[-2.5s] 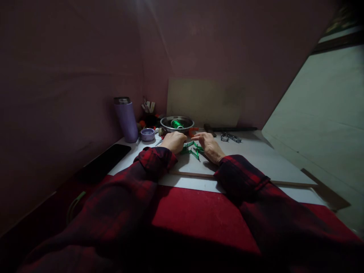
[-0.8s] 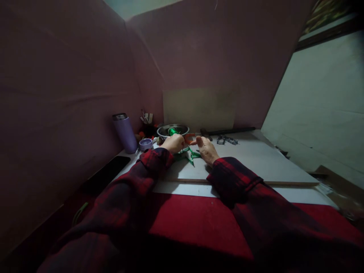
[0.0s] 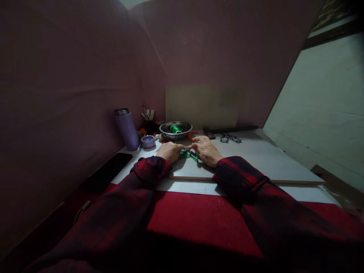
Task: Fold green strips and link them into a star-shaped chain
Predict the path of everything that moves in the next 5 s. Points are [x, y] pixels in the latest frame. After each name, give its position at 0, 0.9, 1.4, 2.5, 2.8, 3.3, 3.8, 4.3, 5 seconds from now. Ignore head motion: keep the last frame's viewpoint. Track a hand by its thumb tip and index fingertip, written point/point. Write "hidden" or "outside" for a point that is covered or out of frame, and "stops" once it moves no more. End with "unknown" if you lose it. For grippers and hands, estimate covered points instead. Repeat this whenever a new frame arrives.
right hand: [193, 145]/[188, 148] [198, 140]/[191, 145] [198, 136]/[193, 142] [192, 142]/[190, 142] [192, 142]/[191, 142] [193, 143]/[190, 143] [193, 142]/[190, 143] [196, 131]/[194, 143] [193, 138]/[191, 150]

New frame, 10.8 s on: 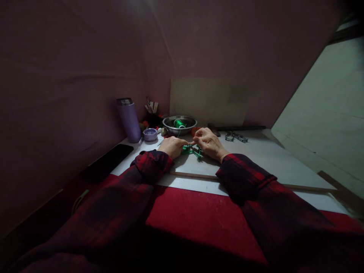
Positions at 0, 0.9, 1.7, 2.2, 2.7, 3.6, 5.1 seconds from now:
left hand: [182, 146]/[188, 144] [182, 146]/[188, 144] [182, 146]/[188, 144] [181, 145]/[187, 144] [175, 143]/[178, 143] [173, 145]/[176, 145] [175, 148]/[179, 146]
right hand: [194, 139]/[191, 145] [195, 137]/[192, 146] [194, 137]/[195, 137] [196, 135]/[195, 136] [194, 137]/[190, 142] [194, 139]/[191, 142] [189, 142]/[182, 145]

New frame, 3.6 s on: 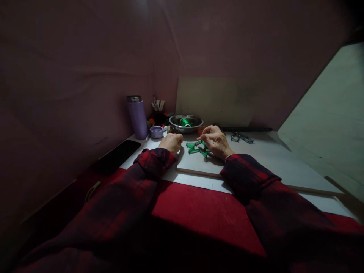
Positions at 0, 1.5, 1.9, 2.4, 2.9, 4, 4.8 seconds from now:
left hand: [179, 142]/[182, 143] [181, 145]/[185, 143] [180, 146]/[186, 142] [179, 146]/[185, 143] [179, 146]/[185, 143] [189, 144]/[190, 145] [190, 143]/[193, 146]
right hand: [201, 137]/[198, 140] [197, 140]/[189, 143] [196, 141]/[188, 143] [195, 140]/[188, 144] [194, 141]/[189, 144] [195, 140]/[190, 137] [196, 142]/[197, 143]

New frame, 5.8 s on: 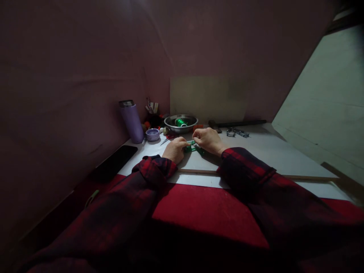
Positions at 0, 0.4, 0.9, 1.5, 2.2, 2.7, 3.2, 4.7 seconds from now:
right hand: [195, 137]/[193, 139] [193, 144]/[191, 145] [199, 144]/[193, 146] [203, 145]/[194, 146] [202, 142]/[197, 144] [193, 150]/[190, 153] [191, 154]/[186, 157] [199, 152]/[193, 154]

